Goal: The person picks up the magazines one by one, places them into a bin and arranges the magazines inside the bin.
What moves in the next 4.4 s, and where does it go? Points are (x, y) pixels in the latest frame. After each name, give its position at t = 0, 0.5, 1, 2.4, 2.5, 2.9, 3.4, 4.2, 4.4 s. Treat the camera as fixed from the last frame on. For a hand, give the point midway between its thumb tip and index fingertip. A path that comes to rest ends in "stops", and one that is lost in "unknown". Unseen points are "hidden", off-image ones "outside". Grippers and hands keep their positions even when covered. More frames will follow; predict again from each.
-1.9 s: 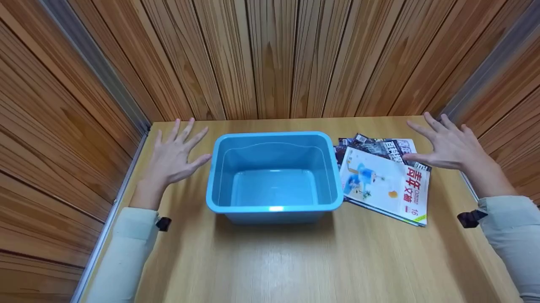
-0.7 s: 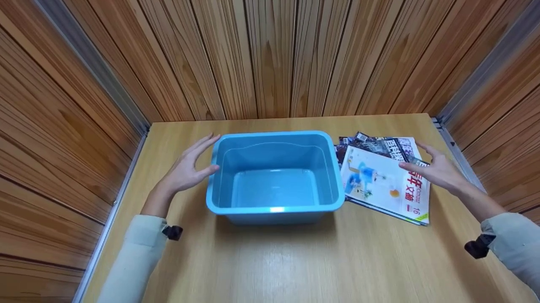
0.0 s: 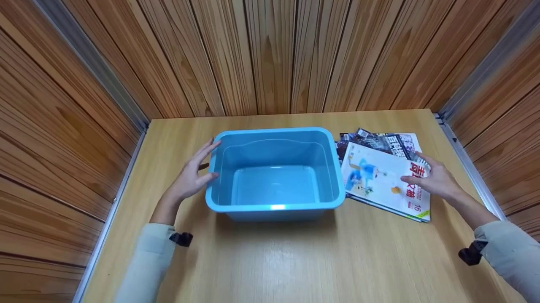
white magazine with red title: (386, 180) (386, 180) (387, 180) (387, 178) (389, 177) (389, 175) (388, 176) (391, 167) (391, 168)
left hand: (223, 158) (223, 160) (223, 161) (221, 160) (222, 160) (222, 161) (219, 163) (220, 167) (222, 172)
right hand: (414, 164) (416, 172) (420, 179) (426, 173) (427, 172) (421, 170) (425, 172) (430, 162) (430, 162)

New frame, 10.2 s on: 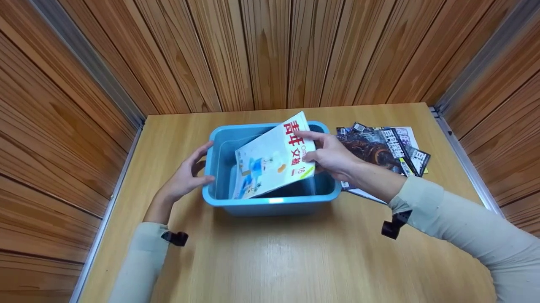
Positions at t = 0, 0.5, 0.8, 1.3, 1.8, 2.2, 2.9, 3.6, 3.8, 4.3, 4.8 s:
white magazine with red title: (272, 161) (265, 165) (264, 166) (267, 168) (270, 172) (272, 173) (275, 177) stops
right hand: (302, 144) (287, 150) (283, 153) (283, 157) (287, 164) (293, 164) (303, 151) (302, 142) (303, 137) (316, 130) (331, 129)

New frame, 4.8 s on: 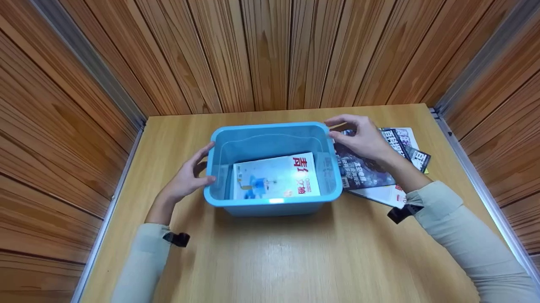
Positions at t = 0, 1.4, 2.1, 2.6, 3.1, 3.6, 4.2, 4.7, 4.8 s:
right hand: (331, 129) (384, 122) (388, 123) (390, 136) (389, 147) (388, 151) stops

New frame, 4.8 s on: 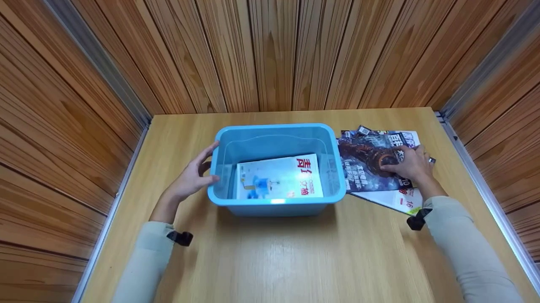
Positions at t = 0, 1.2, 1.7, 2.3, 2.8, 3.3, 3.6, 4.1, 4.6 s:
dark magazine with sci-fi cover: (378, 162) (376, 165) (374, 166) (375, 157) (373, 151) (373, 150) (374, 145) (378, 133) (393, 110)
right hand: (395, 158) (398, 156) (398, 159) (396, 150) (395, 145) (397, 143) (401, 139) (411, 127) (430, 107)

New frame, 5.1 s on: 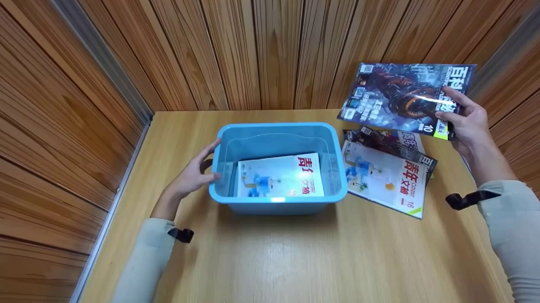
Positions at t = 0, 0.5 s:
left hand: (224, 157) (242, 160)

